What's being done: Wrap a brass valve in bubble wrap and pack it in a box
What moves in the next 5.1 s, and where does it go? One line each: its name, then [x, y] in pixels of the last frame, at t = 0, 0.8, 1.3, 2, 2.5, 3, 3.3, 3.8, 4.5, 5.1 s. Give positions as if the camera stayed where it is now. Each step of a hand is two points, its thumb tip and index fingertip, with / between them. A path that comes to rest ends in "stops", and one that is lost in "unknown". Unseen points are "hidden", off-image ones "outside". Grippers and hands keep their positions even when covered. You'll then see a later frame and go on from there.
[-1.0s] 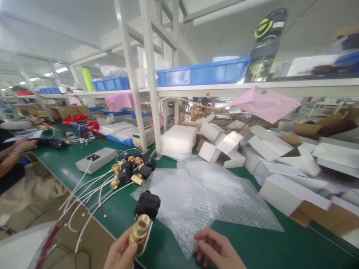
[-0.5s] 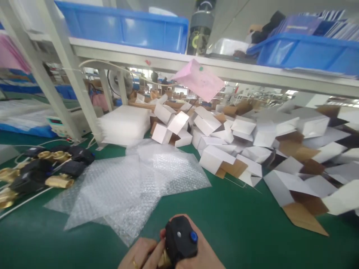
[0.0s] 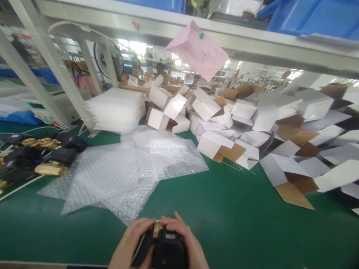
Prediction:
brass valve with black actuator and white cable: [167, 247] [162, 251] [163, 251] [164, 249] [164, 249] [163, 249] [163, 248] [163, 248] [164, 223] [163, 234]
right hand: [168, 247]/[165, 231] outside/[157, 227] [163, 253]/[157, 233] outside/[163, 222] [165, 268]/[163, 228] [168, 264]/[162, 226] [168, 267]/[162, 223] [165, 265]/[162, 222] [161, 243]/[170, 205] [160, 259]/[170, 215]

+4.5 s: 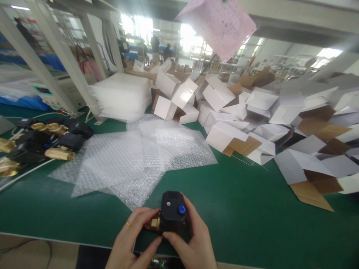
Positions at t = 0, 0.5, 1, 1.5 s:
brass valve with black actuator and white cable: [171, 213] [170, 224] [169, 243] [169, 241]
left hand: [155, 232]/[160, 214] [154, 237]/[158, 215] [157, 243]/[161, 224] [156, 242]/[162, 223]
right hand: [167, 232]/[176, 195] [166, 247]/[176, 205] [170, 257]/[172, 223] [170, 257]/[169, 222]

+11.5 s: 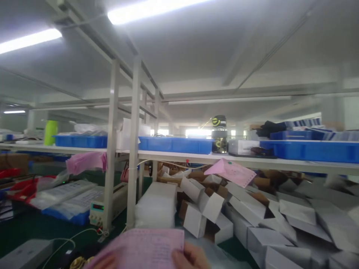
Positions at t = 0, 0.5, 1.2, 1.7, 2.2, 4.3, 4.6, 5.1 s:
pink paper slip: hidden [151, 208] [165, 175] [172, 169] [171, 164] [184, 169] stops

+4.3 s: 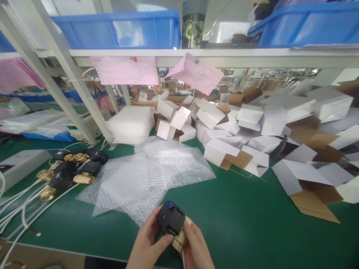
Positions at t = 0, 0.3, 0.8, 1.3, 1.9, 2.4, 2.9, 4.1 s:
brass valve with black actuator and white cable: [173, 223] [171, 223] [176, 249] [170, 249] [160, 232] [145, 224] [150, 229] [155, 222]
left hand: [170, 233]/[165, 209] [162, 221]/[163, 206] [178, 261]/[178, 225] [172, 260]/[175, 225] [160, 222]/[158, 214] [140, 214]/[143, 212] [150, 217]/[147, 215] [147, 215]/[153, 212]

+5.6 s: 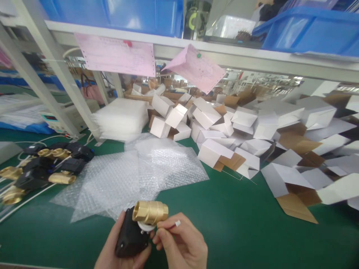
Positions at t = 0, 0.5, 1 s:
brass valve with black actuator and white cable: [140, 226] [135, 217] [124, 192]
left hand: [134, 218]/[144, 215] [149, 214]/[150, 207] [127, 201]/[133, 202]
right hand: [160, 227]/[156, 232] [145, 195]/[140, 213] [125, 197]/[109, 223]

